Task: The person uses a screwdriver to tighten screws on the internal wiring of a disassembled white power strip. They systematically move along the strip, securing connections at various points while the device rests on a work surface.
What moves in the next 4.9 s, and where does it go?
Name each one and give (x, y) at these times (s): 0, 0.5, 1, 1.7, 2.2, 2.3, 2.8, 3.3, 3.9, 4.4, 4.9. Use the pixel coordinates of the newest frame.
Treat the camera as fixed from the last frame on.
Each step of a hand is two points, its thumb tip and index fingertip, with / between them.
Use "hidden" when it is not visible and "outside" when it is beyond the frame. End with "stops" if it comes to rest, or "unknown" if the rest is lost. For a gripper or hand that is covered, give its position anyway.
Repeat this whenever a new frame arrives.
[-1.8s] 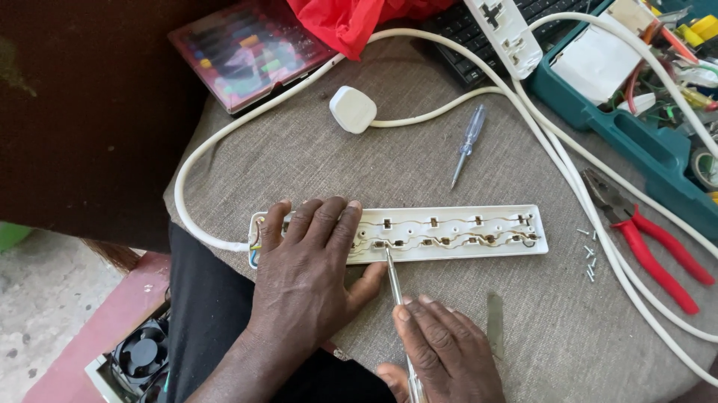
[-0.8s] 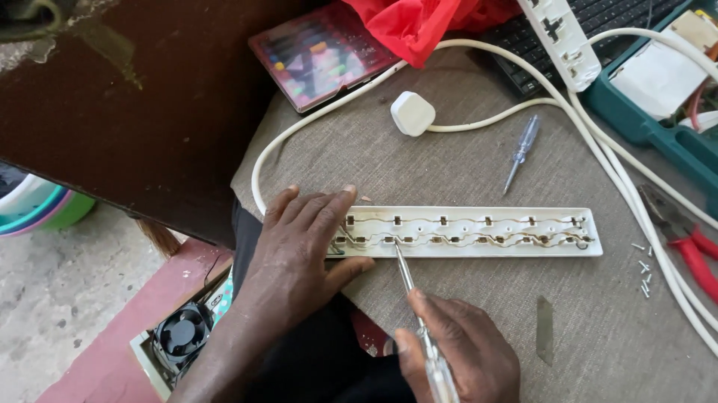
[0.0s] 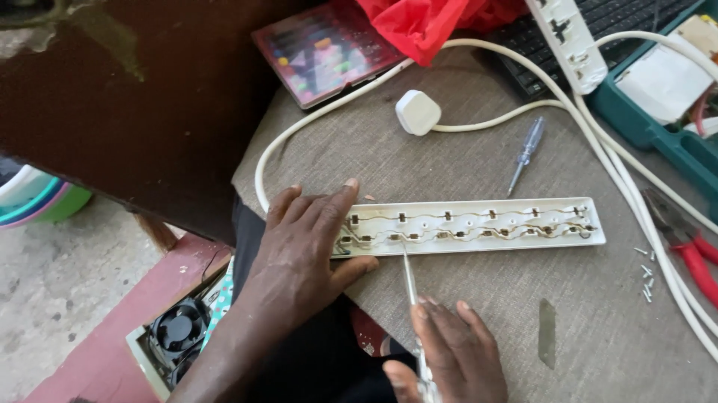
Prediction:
large clear-handled tester screwdriver: (422, 353) (408, 352) (400, 342) (388, 346) (440, 301) (436, 299) (425, 310) (432, 302) (411, 250) (377, 169) (411, 215)
opened white power strip with exposed wiring: (445, 227) (448, 227) (448, 224) (445, 226) (431, 224) (430, 223) (426, 223) (427, 225) (429, 225) (430, 227) (435, 227)
left hand: (376, 263)/(356, 187) (359, 266)/(343, 180) (362, 270)/(349, 184) (361, 268)/(349, 180) (360, 277)/(347, 172) (360, 276)/(345, 173) (361, 273)/(344, 173) (361, 273)/(347, 175) (363, 272)/(348, 174) (364, 273)/(348, 176) (363, 272)/(368, 213)
right hand: (388, 362)/(418, 311) (384, 331)/(386, 300) (376, 329)/(383, 294) (364, 327)/(363, 303) (396, 286)/(391, 268) (395, 286)/(386, 266) (389, 291)/(386, 271) (394, 279)/(382, 267) (369, 255)/(353, 244) (345, 202)/(339, 210) (363, 246)/(346, 233)

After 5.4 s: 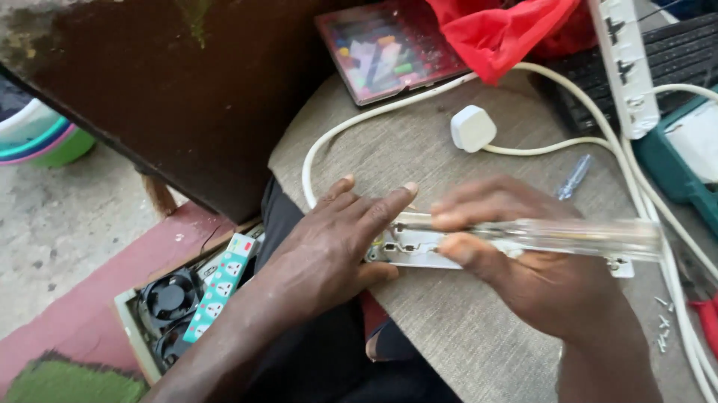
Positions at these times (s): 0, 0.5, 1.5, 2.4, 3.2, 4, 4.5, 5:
large clear-handled tester screwdriver: (522, 234) (549, 191) (461, 179) (461, 300) (443, 290) (519, 236) (501, 240) (495, 241)
right hand: (445, 246)/(438, 221) (659, 202)/(527, 213) (548, 131)/(479, 206) (469, 329)/(466, 345) (410, 269)/(425, 299) (574, 196)/(540, 266) (531, 199)/(508, 256) (525, 189)/(494, 252)

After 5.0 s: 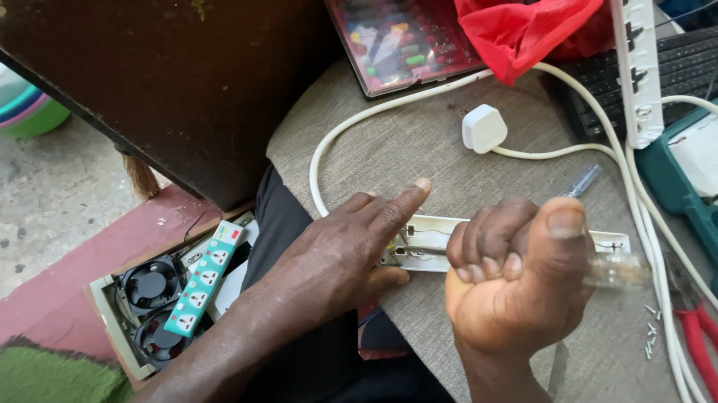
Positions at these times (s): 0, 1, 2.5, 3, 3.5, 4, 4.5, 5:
large clear-handled tester screwdriver: (527, 262) (546, 293) (547, 313) (551, 238) (564, 274) (557, 272) (548, 276) (556, 276)
opened white power strip with exposed wiring: (485, 247) (487, 248) (499, 247) stops
left hand: (404, 282)/(422, 183) (414, 283)/(429, 184) (431, 282)/(434, 182) (429, 279)/(437, 184) (433, 283)/(436, 181) stops
right hand: (569, 212)/(520, 271) (657, 314)/(567, 335) (661, 354)/(557, 351) (660, 206)/(575, 255) (639, 307)/(614, 316) (652, 296)/(574, 300) (646, 308)/(567, 305) (659, 303)/(574, 305)

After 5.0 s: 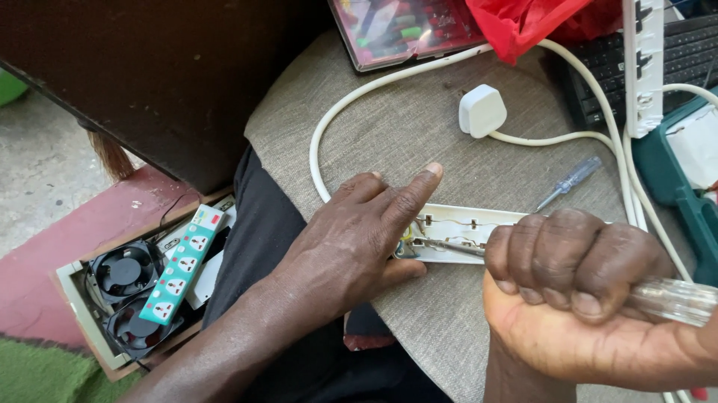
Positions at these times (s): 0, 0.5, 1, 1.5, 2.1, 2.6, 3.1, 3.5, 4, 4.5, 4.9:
large clear-handled tester screwdriver: (578, 278) (573, 282) (522, 332) (545, 308) (566, 261) (579, 259) (563, 205) (589, 266) (571, 284) (574, 293) (647, 269)
opened white power strip with exposed wiring: (497, 237) (497, 238) (497, 235) (493, 236) (498, 237) (498, 236) (500, 236) (502, 236) (502, 239) (503, 239) (521, 252)
left hand: (422, 275)/(434, 169) (423, 275)/(434, 167) (424, 273)/(435, 167) (422, 274)/(436, 170) (420, 275)/(439, 166) (420, 276)/(435, 164) (418, 274)/(438, 167) (421, 276)/(439, 161) (423, 276)/(438, 162) (423, 272)/(447, 161) (442, 264)/(494, 161)
right hand: outside/(589, 308) (717, 347)/(587, 312) (534, 357)/(513, 371) (677, 363)/(548, 346) outside/(594, 287) outside/(593, 279) outside/(571, 216) outside/(600, 297) outside/(577, 307) outside/(571, 323) outside/(645, 296)

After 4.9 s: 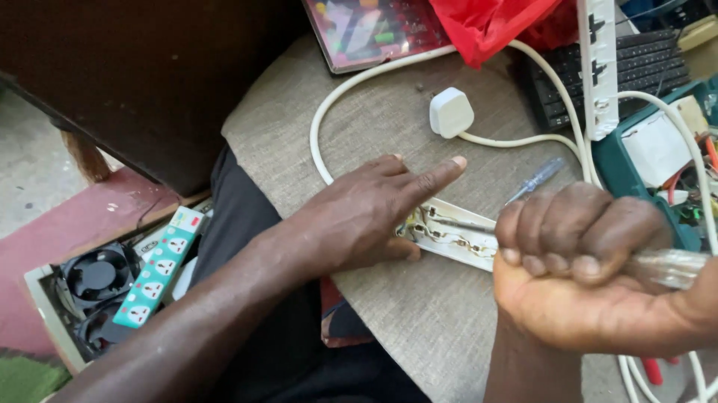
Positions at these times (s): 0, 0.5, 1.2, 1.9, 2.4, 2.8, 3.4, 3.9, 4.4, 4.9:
large clear-handled tester screwdriver: (578, 249) (560, 250) (547, 253) (537, 262) (558, 256) (571, 257) (560, 260) (541, 269) (569, 253) (569, 254)
left hand: (416, 260)/(461, 161) (421, 259)/(447, 155) stops
right hand: outside/(582, 276) (670, 271)/(590, 274) (646, 280)/(572, 278) (626, 288)/(567, 282) (654, 264)/(585, 282) (647, 264)/(614, 295) (623, 265)/(590, 297) (638, 289)/(561, 302) (686, 249)/(604, 280) (690, 254)/(605, 276)

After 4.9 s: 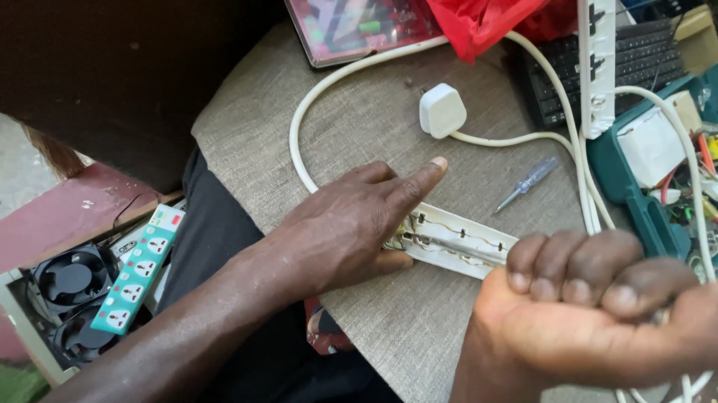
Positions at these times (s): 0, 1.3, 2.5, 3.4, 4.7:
large clear-handled tester screwdriver: (572, 287) (551, 318) (600, 394) (488, 337) (545, 304)
opened white power strip with exposed wiring: (477, 250) (480, 244) (513, 271) (536, 261) (538, 249)
left hand: (412, 267)/(440, 160) (410, 266)/(442, 158) (416, 285)/(464, 185) (421, 278)/(426, 190) (393, 241)/(416, 212)
right hand: (714, 300)/(611, 311) (696, 363)/(581, 351) outside (454, 322)/(457, 293) (469, 274)/(457, 262)

